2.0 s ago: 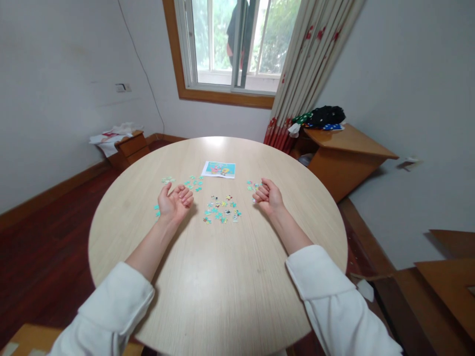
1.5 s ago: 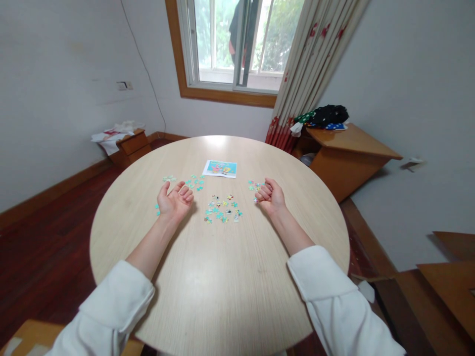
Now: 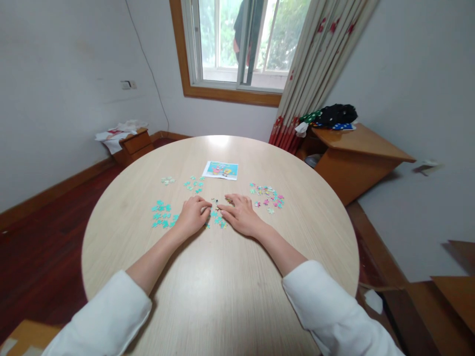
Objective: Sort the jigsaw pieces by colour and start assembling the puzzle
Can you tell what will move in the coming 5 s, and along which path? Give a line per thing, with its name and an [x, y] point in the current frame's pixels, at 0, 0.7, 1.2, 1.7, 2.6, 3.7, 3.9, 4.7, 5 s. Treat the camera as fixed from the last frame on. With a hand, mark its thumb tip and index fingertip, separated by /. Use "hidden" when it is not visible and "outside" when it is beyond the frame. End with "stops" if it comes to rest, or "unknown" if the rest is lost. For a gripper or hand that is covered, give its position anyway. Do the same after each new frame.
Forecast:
pale patterned jigsaw piece: hidden hidden hidden hidden hidden [207, 203] [208, 204] [213, 211] [213, 209]
right hand: [222, 212]/[217, 207] [218, 209]/[218, 206] [220, 210]/[220, 206] [219, 210]/[218, 206] [208, 219]/[206, 214] [214, 205]/[212, 209] [220, 198]/[219, 205] [223, 197]/[221, 199] [218, 202]/[220, 200]

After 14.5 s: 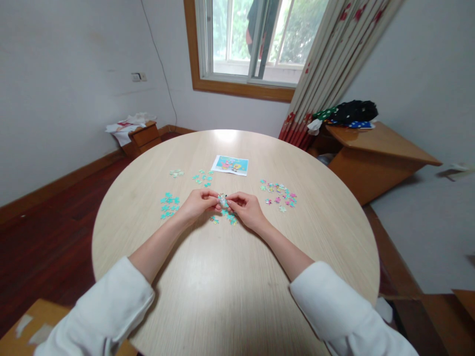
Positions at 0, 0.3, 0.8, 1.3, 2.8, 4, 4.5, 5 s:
pale patterned jigsaw piece: [220, 200] [221, 200] [220, 200] [220, 200] [215, 199] [221, 203] [208, 196] hidden
left hand: [224, 201]/[220, 199] [224, 201]/[220, 200] [225, 203]/[220, 199] [225, 204]/[221, 199] [217, 198]/[216, 201] [221, 201]/[219, 206] [206, 192]/[205, 197] [201, 195]/[198, 201]
right hand: [226, 202]/[224, 202] [226, 202]/[224, 203] [226, 202]/[224, 203] [225, 203]/[222, 203] [228, 201]/[224, 201] [227, 202]/[224, 200] [235, 199]/[230, 200] [239, 200]/[234, 201]

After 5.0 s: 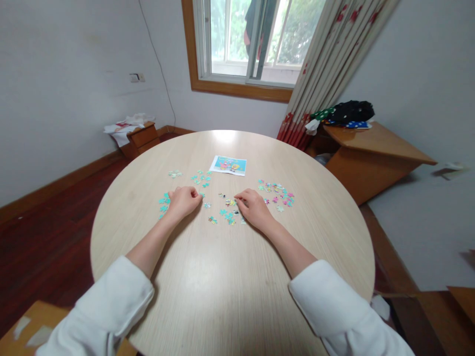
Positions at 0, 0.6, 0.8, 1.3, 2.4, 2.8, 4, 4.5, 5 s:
yellow and white jigsaw piece: [231, 203] [229, 204] [228, 204] [220, 233] [224, 239] [225, 237] [226, 239] [227, 242] [227, 244]
left hand: [199, 195]/[197, 202] [214, 197]/[210, 203] [213, 197]/[210, 203] [211, 195]/[208, 202] [206, 190]/[203, 197] [208, 199]/[207, 208] [218, 254]/[229, 241] [219, 255]/[229, 242] [219, 253]/[231, 245]
right hand: [237, 200]/[232, 200] [226, 205]/[227, 200] [227, 204]/[227, 200] [220, 237]/[218, 229] [223, 244]/[225, 238] [223, 244]/[224, 234] [232, 248]/[226, 242] [232, 251]/[225, 240] [231, 251]/[223, 239]

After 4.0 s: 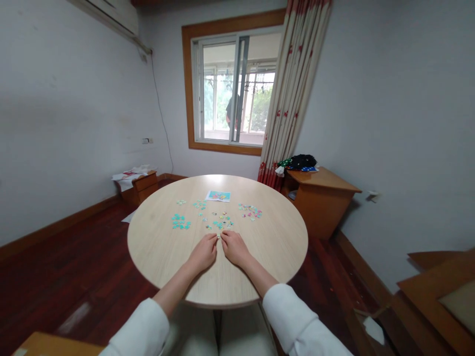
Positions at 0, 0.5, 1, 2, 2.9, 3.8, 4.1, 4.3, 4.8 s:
left hand: [214, 244]/[221, 238] [214, 244]/[221, 238] [214, 243]/[222, 240] [214, 244]/[222, 240] [213, 244]/[221, 239] [204, 236]/[210, 235] [202, 235]/[207, 237] stops
right hand: [223, 239]/[219, 239] [222, 240]/[218, 237] [222, 240]/[217, 235] [222, 240]/[217, 235] [222, 240]/[216, 236] [229, 223]/[224, 220] [224, 221]/[222, 217] [222, 218]/[219, 219] [221, 217]/[221, 218]

